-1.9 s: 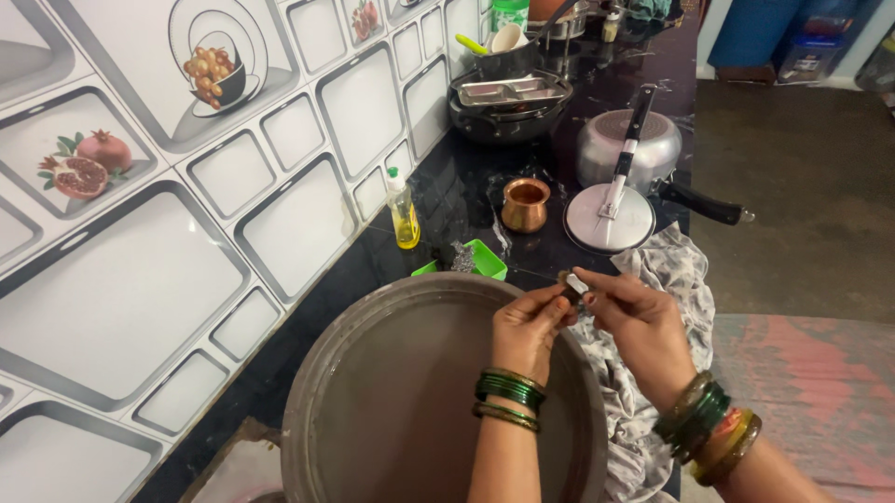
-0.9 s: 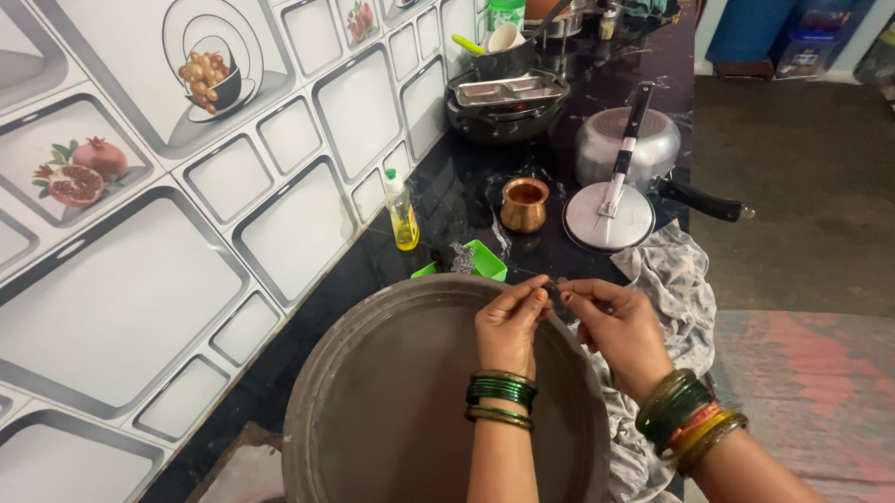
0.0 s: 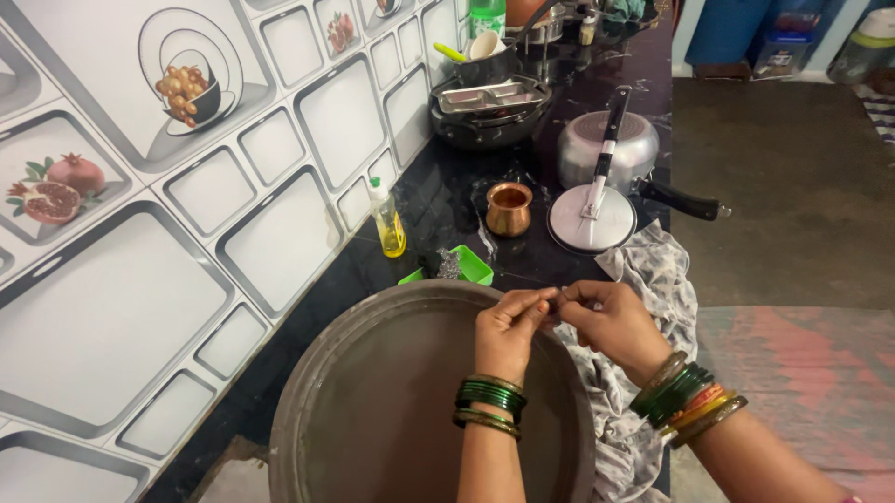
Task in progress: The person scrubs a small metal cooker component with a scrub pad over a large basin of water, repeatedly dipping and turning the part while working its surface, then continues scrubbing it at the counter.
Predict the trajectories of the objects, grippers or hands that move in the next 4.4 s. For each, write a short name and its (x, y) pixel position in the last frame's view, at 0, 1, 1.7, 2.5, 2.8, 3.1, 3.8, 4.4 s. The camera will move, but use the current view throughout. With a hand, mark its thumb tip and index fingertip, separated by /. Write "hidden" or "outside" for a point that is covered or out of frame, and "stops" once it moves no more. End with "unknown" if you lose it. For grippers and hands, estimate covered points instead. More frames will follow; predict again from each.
toothbrush with tan handle: hidden (558, 283) (552, 290) (554, 291) (547, 284) (541, 279) stops
left hand: (547, 303)/(552, 292) (538, 298)/(544, 296) (543, 308)/(548, 307) (543, 304)/(548, 314) (538, 301)/(544, 303) (539, 303)/(533, 292) (542, 306)/(543, 306) (544, 312)/(546, 311)
right hand: (561, 305)/(554, 312) (560, 304)/(555, 298) (557, 307)/(550, 305) (559, 311)/(550, 308) (552, 309)/(545, 296) (553, 302)/(546, 292) (549, 303)/(536, 296) (552, 307)/(541, 299)

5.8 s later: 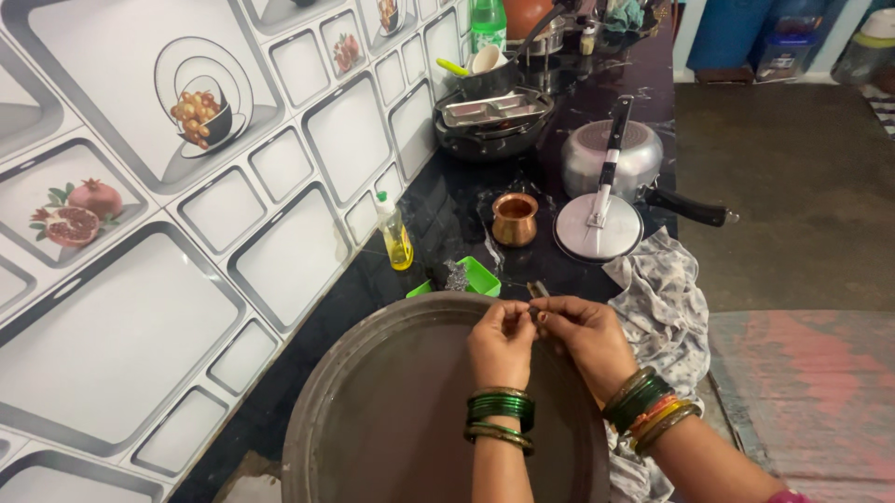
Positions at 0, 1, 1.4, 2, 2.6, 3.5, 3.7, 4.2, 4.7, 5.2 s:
small dark pressure cooker valve part: (533, 312) (524, 307) (522, 305) (513, 302) (518, 309) (508, 311) (511, 312) (514, 310) (499, 311) (485, 312)
toothbrush with tan handle: (538, 291) (524, 282) (522, 278) (516, 279) (516, 287) (517, 287) (520, 288) (526, 285) (525, 287) (521, 296)
left hand: (527, 313)/(528, 308) (521, 310)/(525, 308) (520, 311)/(525, 306) (508, 304)/(510, 299) (512, 310)/(513, 311) (508, 312)/(510, 315) (512, 315)/(512, 312) (512, 317)/(516, 307) (494, 346)/(487, 340) (476, 318)/(477, 301)
right hand: (543, 315)/(531, 306) (537, 308)/(523, 302) (534, 306)/(520, 299) (521, 304)/(509, 292) (524, 313)/(513, 302) (518, 315)/(508, 306) (520, 314)/(509, 303) (526, 313)/(515, 300) (525, 312)/(513, 299) (532, 311)/(529, 295)

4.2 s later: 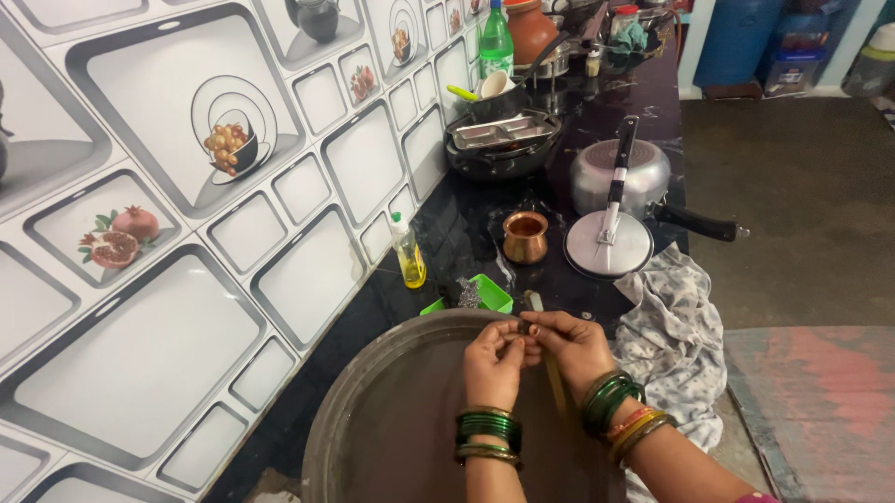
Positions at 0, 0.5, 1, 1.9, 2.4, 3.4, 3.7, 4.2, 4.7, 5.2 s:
small dark pressure cooker valve part: (523, 327) (508, 328) (494, 329) (492, 321) stops
toothbrush with tan handle: (534, 303) (534, 304) (530, 314) (508, 317) (500, 335) (513, 331) (513, 330) (495, 309) (500, 332) (518, 333)
left hand: (521, 334)/(524, 325) (504, 363)/(498, 357) (486, 335)/(487, 319) (489, 332)/(484, 313) (486, 331)/(483, 316) (479, 330)/(477, 317) (486, 330)/(482, 314) stops
right hand: (534, 330)/(524, 318) (534, 329)/(522, 317) (541, 329)/(537, 313) (521, 328)/(513, 304) (510, 338)/(503, 312) (528, 339)/(518, 317) (524, 342)/(515, 322) (507, 326)/(503, 307) (509, 340)/(507, 323) (529, 345)/(517, 331)

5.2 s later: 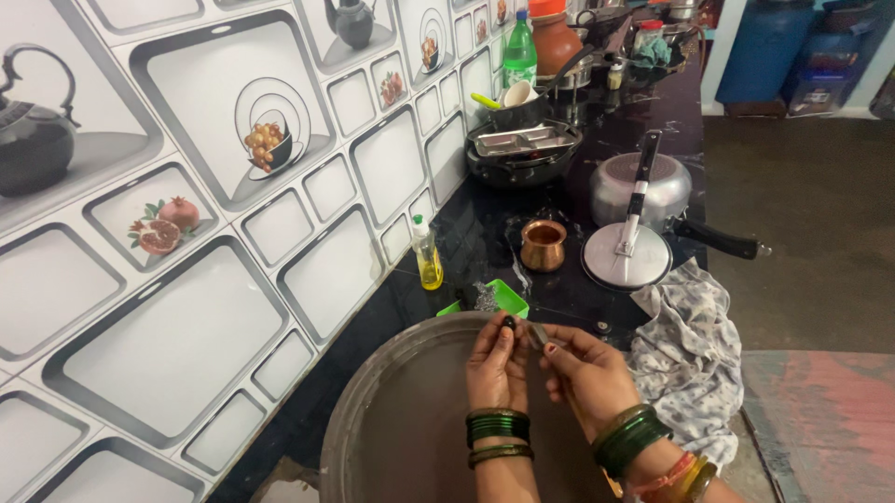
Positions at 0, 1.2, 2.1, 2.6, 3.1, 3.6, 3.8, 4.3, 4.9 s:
small dark pressure cooker valve part: (509, 321) (525, 323) (533, 326) (522, 330) (532, 326) (524, 326) (530, 323) stops
toothbrush with tan handle: (538, 337) (530, 317) (536, 317) (535, 337) (543, 323) (539, 341) (537, 315) (542, 321) (543, 329)
left hand: (506, 331)/(505, 317) (522, 333)/(517, 325) (529, 337)/(528, 329) (521, 334)/(519, 329) (529, 336)/(526, 328) (523, 332)/(521, 324) (528, 332)/(528, 324) (531, 336)/(533, 326) (525, 329)/(523, 319)
right hand: (550, 349)/(537, 335) (537, 333)/(532, 316) (546, 333)/(539, 314) (548, 342)/(543, 321) (548, 335)/(540, 317) (546, 346)/(539, 320) (547, 335)/(544, 313) stops

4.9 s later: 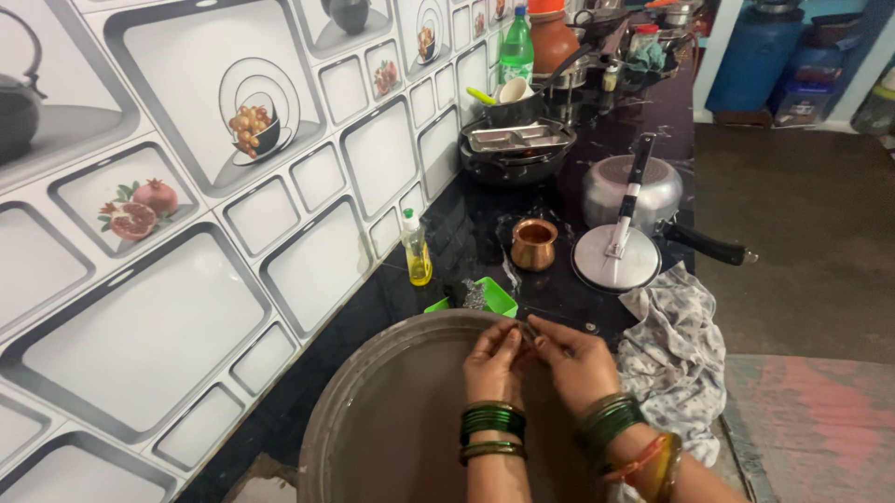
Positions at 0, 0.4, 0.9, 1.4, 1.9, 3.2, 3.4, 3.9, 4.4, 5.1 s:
small dark pressure cooker valve part: (520, 327) (515, 327) (520, 326) (515, 327) (519, 326) (507, 324) (514, 323) (508, 328) (513, 329) (500, 327)
toothbrush with tan handle: (530, 333) (532, 334) (529, 325) (538, 345) (536, 330) (537, 340) (526, 321) (524, 342) (519, 330) (520, 348)
left hand: (512, 331)/(510, 322) (514, 334)/(513, 321) (517, 338)/(516, 328) (509, 333)/(508, 323) (514, 333)/(514, 323) (502, 331)/(502, 317) (509, 331)/(514, 321) (504, 329)/(506, 322) (509, 332)/(513, 328) (491, 329)/(492, 320)
right hand: (536, 338)/(533, 317) (543, 342)/(535, 319) (541, 340)/(532, 316) (548, 359)/(540, 334) (548, 344)/(539, 321) (546, 351)/(536, 330) (536, 334)/(531, 312) (534, 350)/(528, 323) (527, 338)/(520, 314) (532, 362)/(525, 341)

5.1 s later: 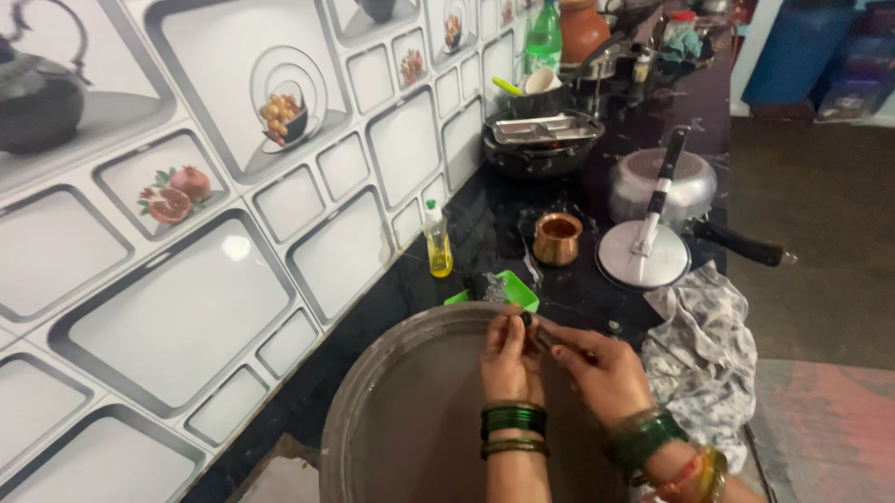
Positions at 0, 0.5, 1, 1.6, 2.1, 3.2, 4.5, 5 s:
toothbrush with tan handle: (545, 340) (554, 323) (544, 309) (556, 359) (678, 422) (540, 309) (534, 326) (537, 305)
left hand: (516, 320)/(516, 311) (528, 321)/(529, 309) (535, 325)/(536, 313) (510, 321)/(505, 305) (513, 321)/(507, 304) (526, 325)/(526, 310) stops
right hand: (557, 354)/(551, 333) (560, 331)/(552, 308) (555, 326)/(547, 303) (564, 369)/(552, 349) (564, 397)/(546, 399) (555, 324)/(543, 301) (545, 336)/(540, 313) (549, 318)/(540, 302)

